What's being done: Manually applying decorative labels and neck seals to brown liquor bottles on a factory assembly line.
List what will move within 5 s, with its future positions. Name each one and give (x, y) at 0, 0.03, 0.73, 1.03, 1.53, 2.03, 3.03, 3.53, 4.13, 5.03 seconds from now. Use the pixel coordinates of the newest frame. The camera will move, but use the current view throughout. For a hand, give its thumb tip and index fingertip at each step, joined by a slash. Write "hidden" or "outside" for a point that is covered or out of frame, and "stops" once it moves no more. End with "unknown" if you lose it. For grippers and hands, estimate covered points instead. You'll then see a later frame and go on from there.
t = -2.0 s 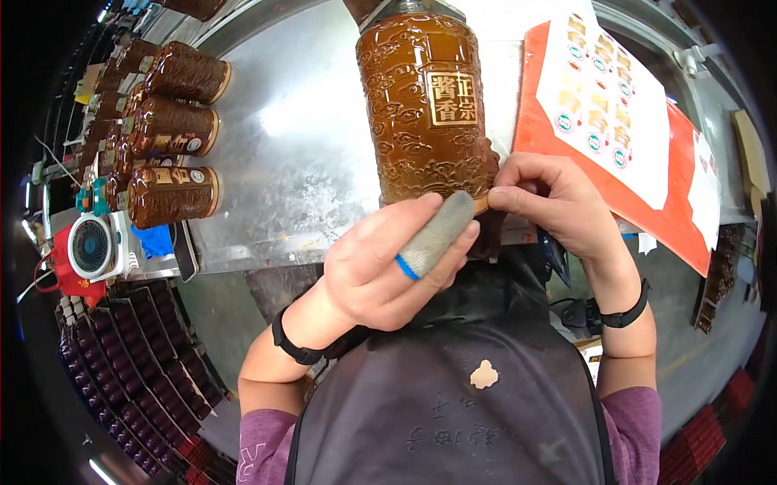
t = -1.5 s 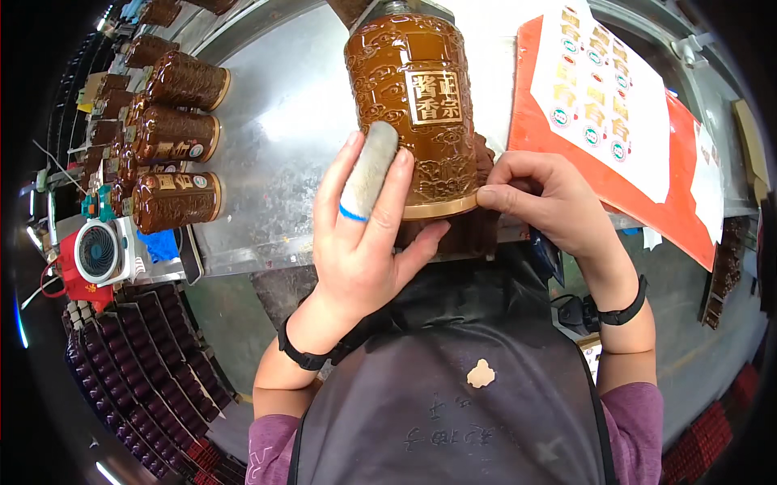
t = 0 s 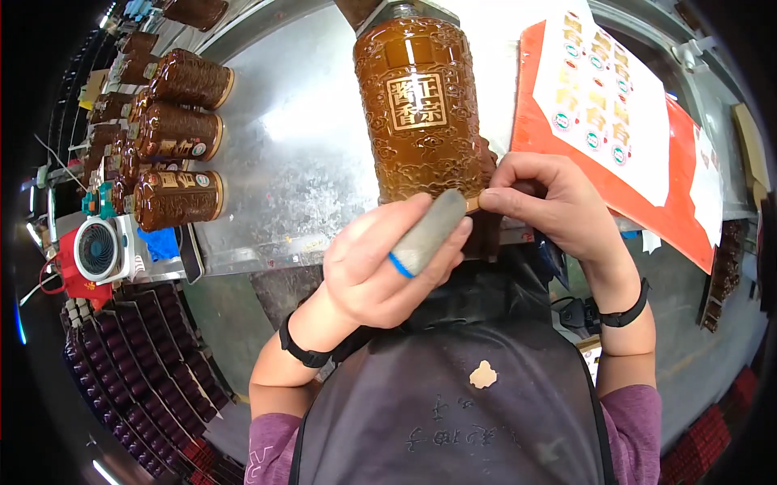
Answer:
dark blue plastic scraper: (551, 257) (551, 257) (562, 267) (553, 262) (551, 263) (558, 257) (549, 261) (548, 260) (530, 309) (516, 198)
left hand: (445, 246)/(457, 225) (451, 244)/(465, 224) (408, 200)/(399, 136) (407, 192)/(381, 135) (414, 198)/(379, 137) (406, 200)/(366, 143) (435, 206)/(364, 121) (429, 201)/(359, 116) (441, 211)/(387, 125) (424, 243)/(424, 210)
right hand: (483, 197)/(496, 207) (483, 195)/(496, 208) (498, 201)/(504, 210) (490, 200)/(497, 208) (481, 203)/(496, 218) (492, 196)/(503, 212) (478, 192)/(491, 209) (478, 192)/(490, 207) (509, 245)/(501, 278) (512, 194)/(513, 148)

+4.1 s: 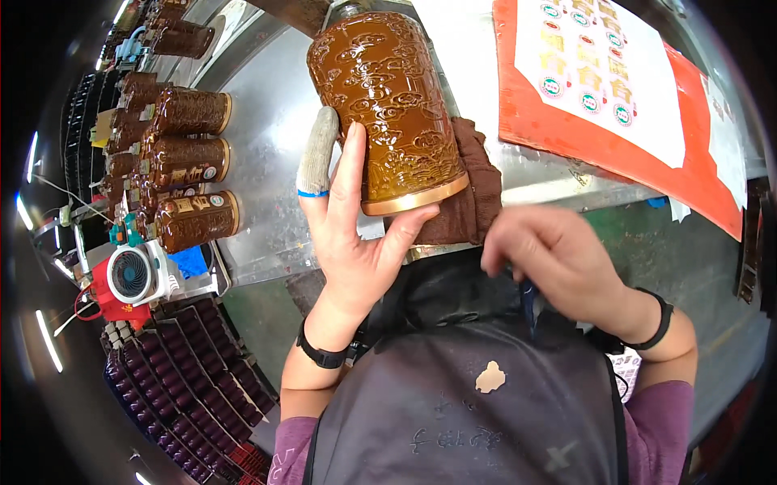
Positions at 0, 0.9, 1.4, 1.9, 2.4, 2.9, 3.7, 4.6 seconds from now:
dark blue plastic scraper: (529, 297) (499, 178) (498, 193) (501, 192) (497, 196) (500, 199) (505, 189) (501, 238)
left hand: (429, 201)/(352, 128) (419, 236)/(409, 203) (423, 236)/(434, 210) (428, 253)/(438, 224) (431, 245)/(434, 210) (438, 251)/(441, 217) (428, 242)/(416, 201) (452, 239)/(458, 216)
right hand: (497, 230)/(497, 265) (494, 174)/(488, 125) (486, 193)/(480, 138) (494, 188)/(489, 137) (485, 192)/(481, 140) (489, 196)/(484, 143) (495, 183)/(490, 139) (478, 200)/(477, 172)

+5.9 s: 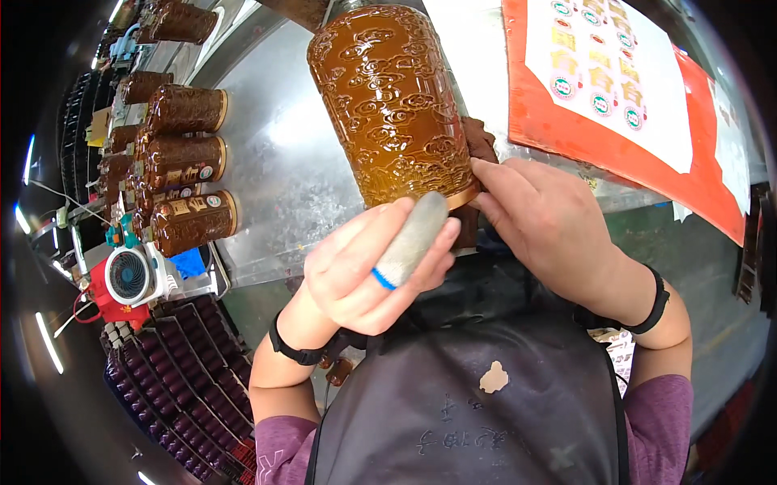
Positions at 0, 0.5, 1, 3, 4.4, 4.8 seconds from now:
dark blue plastic scraper: hidden (566, 176) (526, 202) (529, 209) (508, 209) (517, 205)
left hand: (429, 246)/(444, 229) (444, 215)/(403, 133) (439, 187)/(397, 98) (416, 192)/(349, 117) (434, 183)/(406, 95) (418, 182)/(370, 106)
right hand: (482, 205)/(489, 178) (547, 149)/(545, 129) (509, 188)/(515, 157) (513, 199)/(523, 178) (493, 200)/(503, 176) (506, 190)/(516, 167)

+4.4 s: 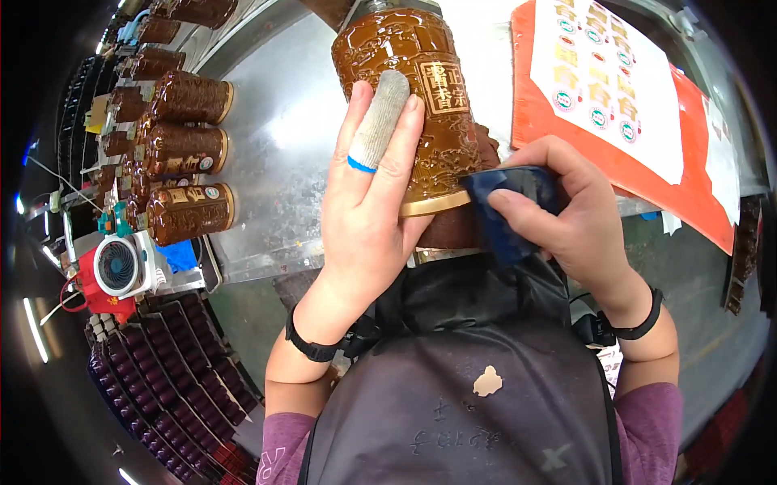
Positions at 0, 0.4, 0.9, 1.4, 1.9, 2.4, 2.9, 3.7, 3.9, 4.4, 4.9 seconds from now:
dark blue plastic scraper: (512, 210) (521, 206) (528, 208) (543, 182) (506, 203) (496, 208) (489, 212) (485, 217) (484, 217) (516, 212) (506, 205)
left hand: (441, 183)/(427, 94) (425, 182)/(389, 103) (434, 190)/(386, 112) (432, 200)/(397, 115) (417, 181)/(424, 110) (414, 181)/(401, 113) (416, 186)/(388, 116) (422, 183)/(393, 116) (423, 184)/(391, 117) (416, 185)/(386, 120) (430, 181)/(423, 107)
right hand: (498, 200)/(508, 179) (512, 191)/(520, 171) (515, 199)/(526, 180) (529, 187)/(534, 160) (518, 240)/(500, 223) (513, 238)/(491, 221) (505, 245)/(480, 226) (503, 250)/(474, 225) (503, 251)/(473, 224) (522, 251)/(500, 228) (513, 243)/(495, 228)

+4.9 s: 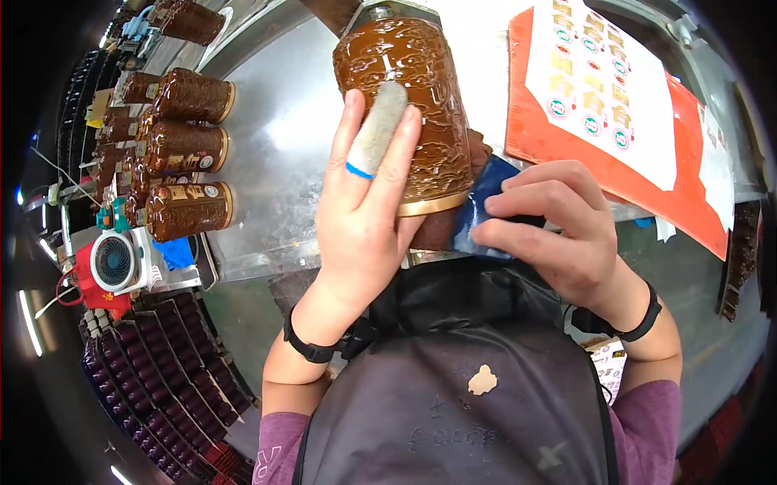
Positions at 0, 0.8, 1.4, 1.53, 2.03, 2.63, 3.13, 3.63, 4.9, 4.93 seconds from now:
dark blue plastic scraper: (498, 209) (500, 224) (478, 223) (476, 216) (485, 218) (485, 217) (482, 215) (528, 201) (485, 228) (484, 228)
left hand: (425, 184)/(420, 113) (418, 191)/(364, 111) (417, 192)/(386, 116) (427, 188)/(404, 109) (434, 189)/(421, 115) (431, 186)/(406, 108) (435, 185)/(422, 107) (396, 228)/(375, 182) (383, 222)/(417, 220) (380, 222)/(413, 221)
right hand: (504, 245)/(486, 230) (508, 256)/(490, 242) (505, 252)/(482, 237) (494, 250)/(471, 236) (503, 246)/(482, 233) (499, 243)/(478, 226) (501, 239)/(483, 220) (537, 210)/(528, 181) (469, 199)/(491, 195) (469, 198)/(491, 195)

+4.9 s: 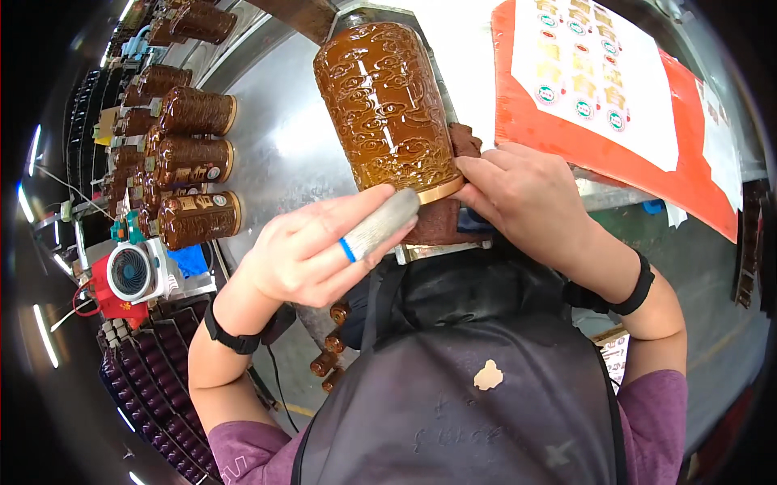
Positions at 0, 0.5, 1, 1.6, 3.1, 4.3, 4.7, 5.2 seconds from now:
brown embossed liquor bottle with gold base band: (385, 112) (387, 110) (395, 107) (398, 99) (395, 112) (404, 106) (407, 99) (466, 130)
dark blue plastic scraper: (478, 221) (512, 219) (515, 182) (534, 159) (495, 194) (520, 196) (507, 191) (653, 162)
left hand: (372, 220)/(402, 217) (442, 195)/(441, 122) (429, 206)/(350, 131) (414, 183)/(372, 106) (411, 189)/(338, 109) (407, 184)/(357, 114) (394, 210)/(343, 109) (404, 93)/(428, 75)
right hand: (461, 192)/(483, 187) (488, 180)/(486, 167) (505, 172)/(510, 148) (518, 157)/(524, 126) (509, 233)/(484, 213) (506, 189)/(511, 169) (496, 177)/(500, 169) (638, 130)/(639, 113)

